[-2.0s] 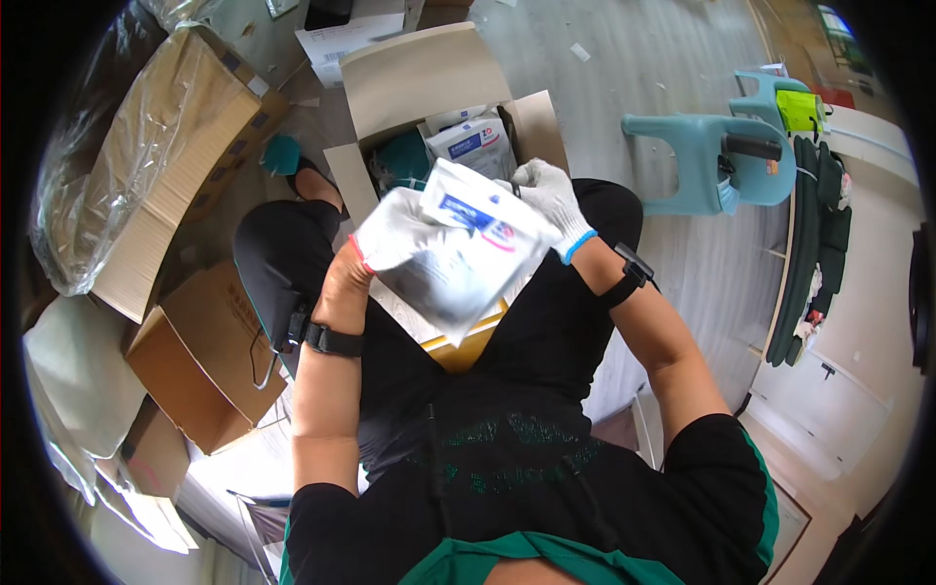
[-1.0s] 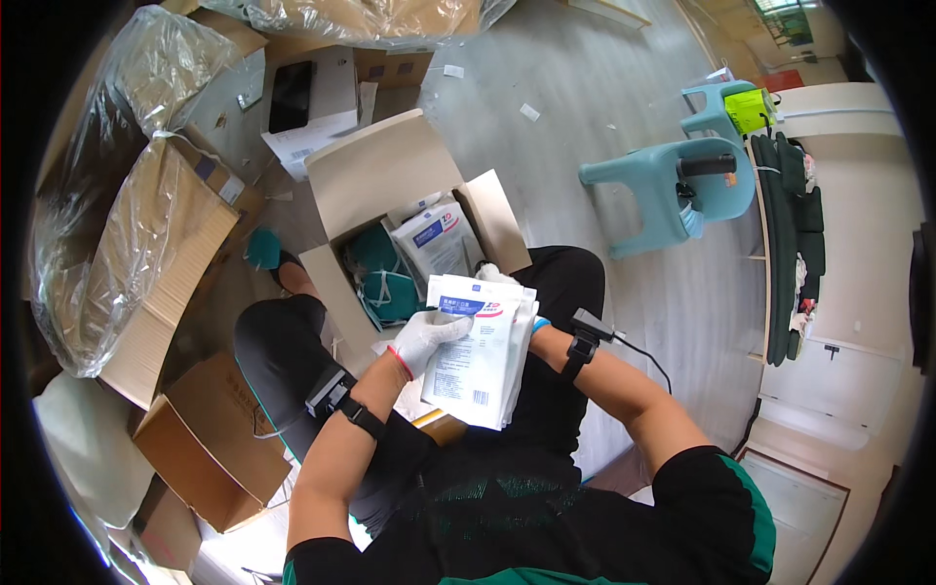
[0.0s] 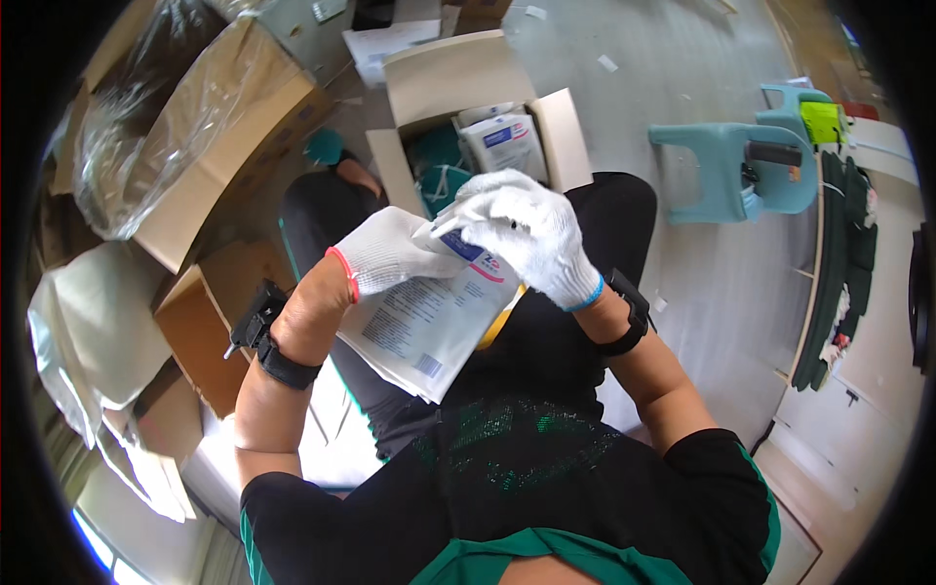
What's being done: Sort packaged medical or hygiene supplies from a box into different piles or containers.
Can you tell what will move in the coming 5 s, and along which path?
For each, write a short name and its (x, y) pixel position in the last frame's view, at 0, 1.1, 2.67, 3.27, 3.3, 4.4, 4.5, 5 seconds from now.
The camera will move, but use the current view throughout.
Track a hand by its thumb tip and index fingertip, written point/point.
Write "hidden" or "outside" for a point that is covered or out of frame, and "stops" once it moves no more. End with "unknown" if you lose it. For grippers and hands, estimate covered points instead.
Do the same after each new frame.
stack of white mask packets: (431, 310) (451, 373) (432, 369) (440, 356) (439, 354) (426, 373) (430, 371) (425, 396)
left hand: (456, 271)/(450, 260) (446, 339)/(446, 311) (418, 354)/(402, 376) (436, 356)/(428, 367) (435, 356)/(429, 363) (418, 346)/(404, 365) (431, 363)/(416, 383) (416, 359)/(403, 370)
right hand: (467, 235)/(468, 215) (468, 311)/(467, 284) (432, 300)/(433, 268) (436, 290)/(446, 289) (437, 291)/(446, 289) (428, 278)/(440, 275) (431, 296)/(444, 292) (418, 335)/(404, 297)

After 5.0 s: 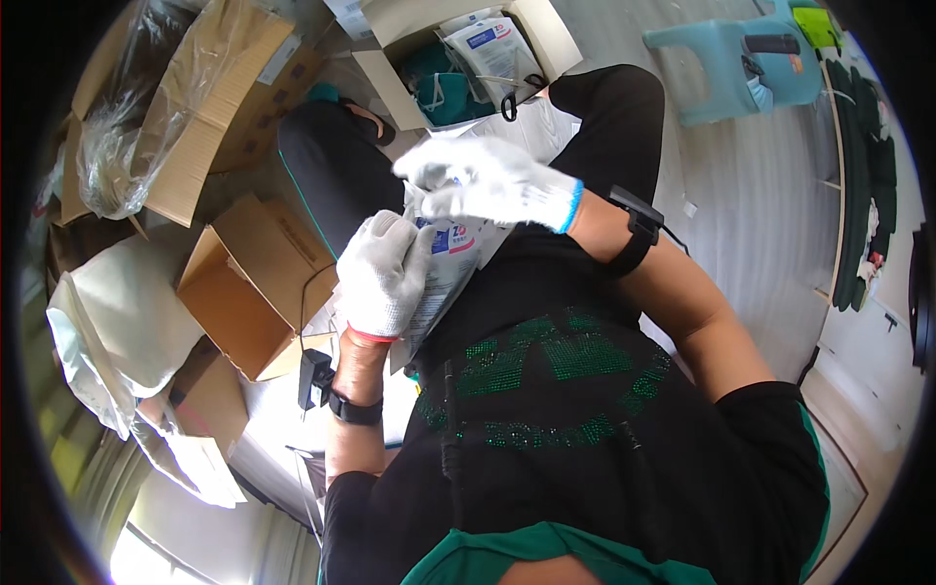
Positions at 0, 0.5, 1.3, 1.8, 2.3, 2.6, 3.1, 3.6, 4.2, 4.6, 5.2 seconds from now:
stack of white mask packets: (442, 275) (474, 278) (412, 273) (403, 267) (421, 177) (428, 82) (429, 77) (465, 73) (478, 70) (488, 71) (518, 69)
teal face mask: hidden hidden hidden hidden hidden hidden hidden (446, 78) (436, 68) (446, 70) (463, 65)
left hand: (427, 234)/(414, 247) (467, 240)/(452, 257) (380, 206)/(380, 227) (402, 284)/(386, 254) (393, 175)/(377, 175) (411, 74)/(389, 73) (393, 36)/(411, 75) (485, 105)/(430, 68) (501, 101)/(456, 68) (451, 102)/(442, 85) (436, 96)/(434, 84)
right hand: (425, 205)/(407, 175) (427, 199)/(429, 193) (467, 239)/(452, 214) (466, 230)/(450, 215) (467, 146)/(464, 132) (465, 100)/(467, 68) (420, 90)/(450, 50) (460, 38)/(473, 36) (442, 41)/(473, 51) (464, 51)/(477, 39) (538, 42)/(547, 39)

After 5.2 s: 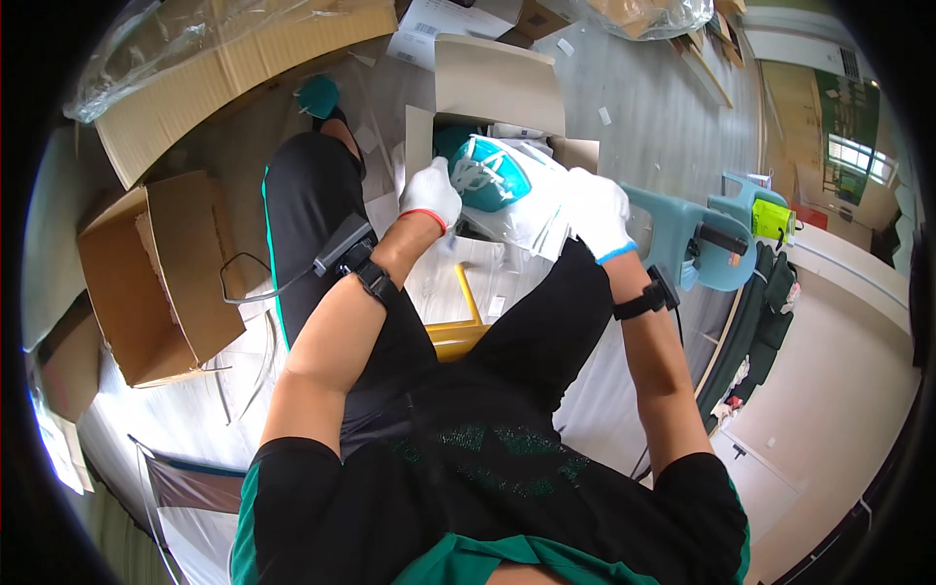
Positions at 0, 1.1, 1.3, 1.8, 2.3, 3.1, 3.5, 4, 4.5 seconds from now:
stack of white mask packets: (529, 202) (567, 215) (580, 213) (556, 230) (553, 219) (539, 222) (553, 220) (571, 242) (587, 257)
teal face mask: (488, 173) (511, 212) (487, 177) (474, 146) (474, 146) (474, 146) (474, 146) (474, 146) hidden
teal face mask: hidden hidden hidden hidden hidden hidden (544, 203) (534, 207) (476, 133)
left hand: (442, 182)/(443, 165) (488, 214)/(483, 196) (454, 182)/(448, 171) (517, 181)/(523, 172) (515, 189)/(513, 185) (528, 204)/(529, 184) (476, 170)/(482, 170) (427, 149)/(439, 148) (455, 186)/(441, 176)
right hand: (563, 190)/(570, 190) (614, 206)/(616, 203) (643, 212)/(639, 211) (629, 228)/(628, 218) (619, 216)/(620, 205) (604, 213)/(605, 203) (618, 222)/(618, 215) (657, 252)/(661, 246) (668, 272)/(668, 264)

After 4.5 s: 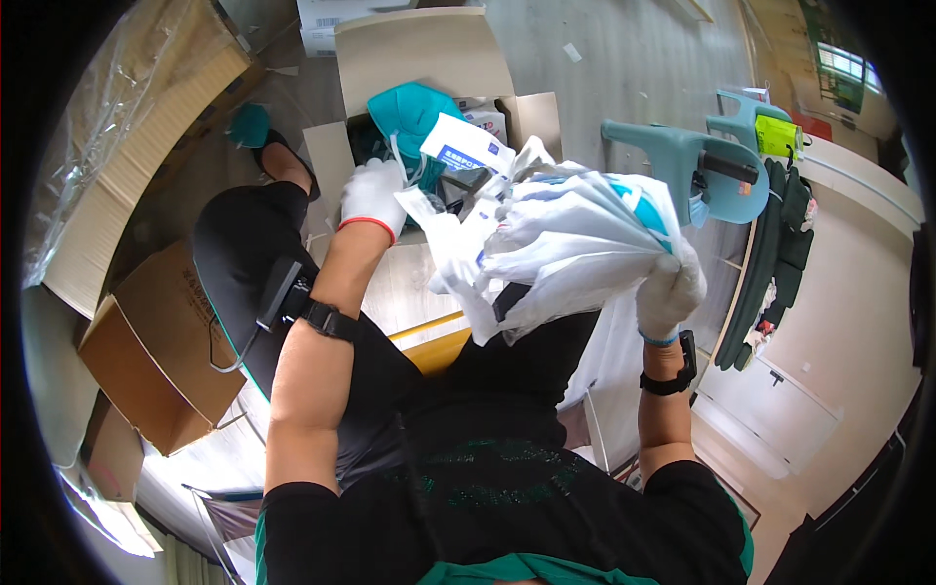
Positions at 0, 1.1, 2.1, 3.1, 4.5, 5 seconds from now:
stack of white mask packets: (563, 246) (510, 264) (543, 263) (513, 255) (495, 284) (528, 277)
teal face mask: hidden (540, 183) (607, 218) (553, 189) (520, 212) (492, 196)
left hand: (404, 188)/(387, 181) (492, 197)/(477, 155) (432, 146)/(435, 116) (481, 191)/(493, 175) (502, 223)/(497, 197) (488, 217)/(463, 201)
right hand: (664, 252)/(664, 237) (599, 228)/(595, 219) (645, 261)/(641, 251) (606, 237)/(604, 226) (572, 244)/(569, 233) (613, 241)/(616, 235)

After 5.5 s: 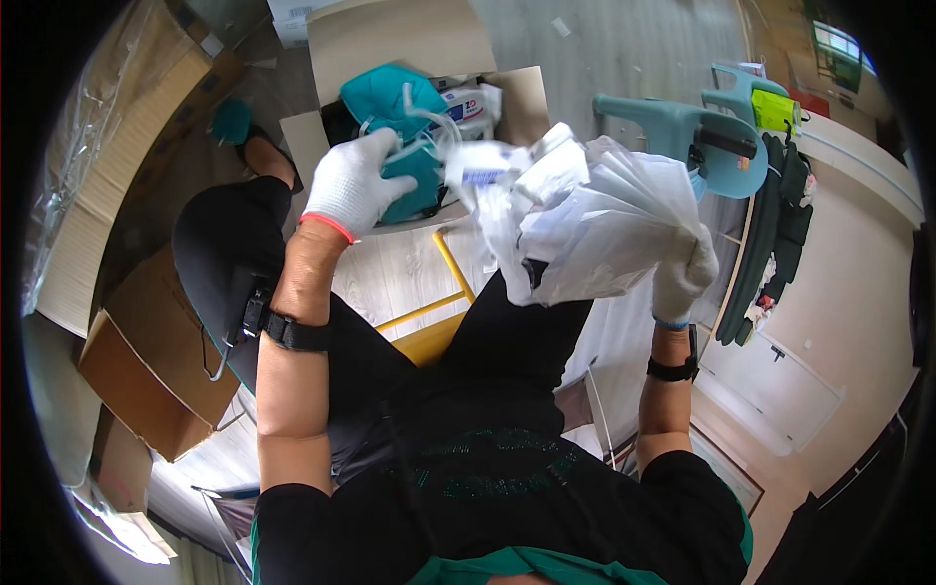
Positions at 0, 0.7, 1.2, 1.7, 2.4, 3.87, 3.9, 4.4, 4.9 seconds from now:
stack of white mask packets: (592, 227) (562, 248) (546, 224) (540, 222) (511, 230) (614, 191) (613, 183) (535, 135) (450, 37)
teal face mask: (409, 173) (365, 133) (365, 133) (365, 133) (365, 133) hidden hidden hidden hidden
teal face mask: hidden hidden hidden hidden (490, 202) (400, 132) (392, 131) (384, 151) hidden
left hand: (408, 182)/(391, 160) (493, 255)/(504, 239) (476, 230)/(490, 204) (481, 217)/(482, 208) (450, 193)/(467, 180) (348, 123)/(343, 112) (349, 128)/(340, 114) (492, 160)/(488, 127) (432, 71)/(432, 56)
right hand: (676, 228)/(673, 222) (658, 238)/(646, 225) (645, 213)/(641, 204) (630, 206)/(628, 202) (591, 205)/(594, 199) (670, 228)/(667, 213) (672, 229)/(669, 213) (604, 206)/(580, 214) (453, 165)/(481, 78)

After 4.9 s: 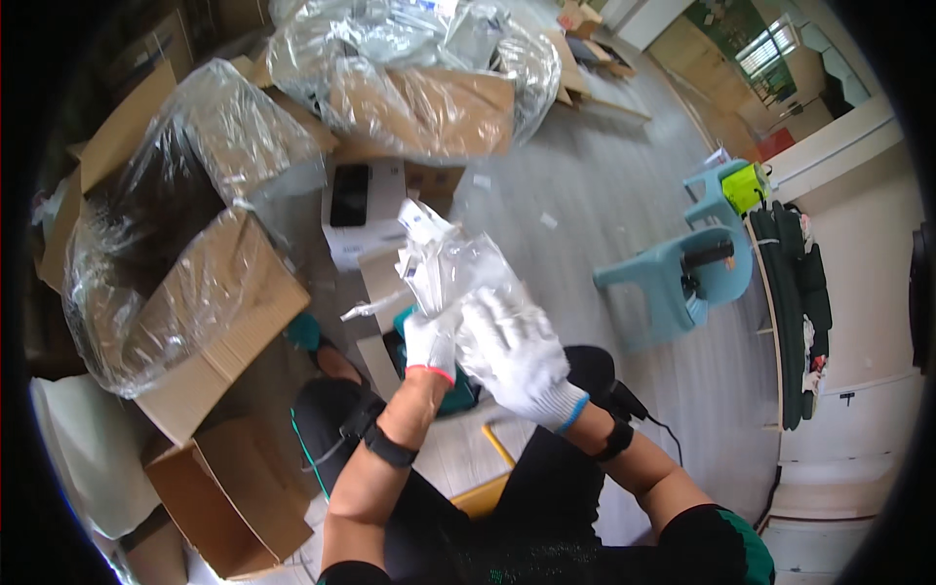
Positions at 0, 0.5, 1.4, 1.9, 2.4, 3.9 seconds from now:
stack of white mask packets: (461, 278) (550, 36) hidden hidden hidden hidden
left hand: (455, 302)/(454, 290) (459, 307)/(460, 300) (439, 249)/(437, 244) (475, 298)/(479, 304) (474, 348)/(481, 329) (459, 337)/(437, 330)
right hand: (478, 365)/(482, 307) (555, 65)/(560, 50) (410, 96)/(421, 104) unknown

